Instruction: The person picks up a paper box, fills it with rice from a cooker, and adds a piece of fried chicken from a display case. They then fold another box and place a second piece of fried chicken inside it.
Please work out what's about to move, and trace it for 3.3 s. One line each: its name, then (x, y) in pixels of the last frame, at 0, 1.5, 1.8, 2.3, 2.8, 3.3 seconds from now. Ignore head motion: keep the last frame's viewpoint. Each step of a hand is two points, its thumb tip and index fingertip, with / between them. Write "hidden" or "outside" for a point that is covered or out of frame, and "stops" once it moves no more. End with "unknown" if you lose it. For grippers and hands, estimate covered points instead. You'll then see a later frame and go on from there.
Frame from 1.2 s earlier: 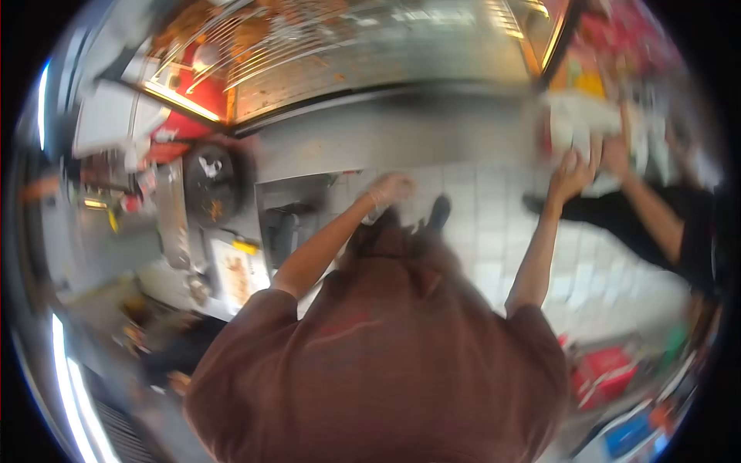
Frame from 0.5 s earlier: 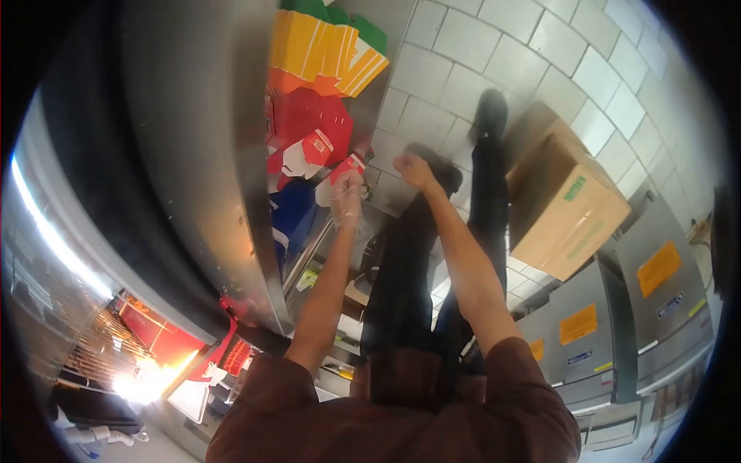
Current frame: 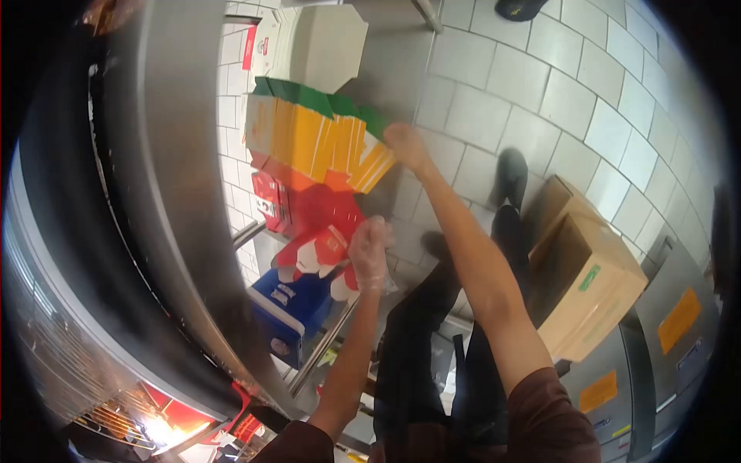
white and red paper box: (318, 49) (403, 62) (456, 73) hidden (129, 461) (176, 259)
white and red paper box: hidden hidden hidden (270, 451) (180, 460) outside
left hand: (376, 226)/(381, 222) (381, 56)/(375, 58) (454, 87)/(431, 73) outside outside/(155, 461) outside
right hand: (384, 132)/(386, 131) (427, 71)/(424, 71) (459, 96)/(451, 96) unknown

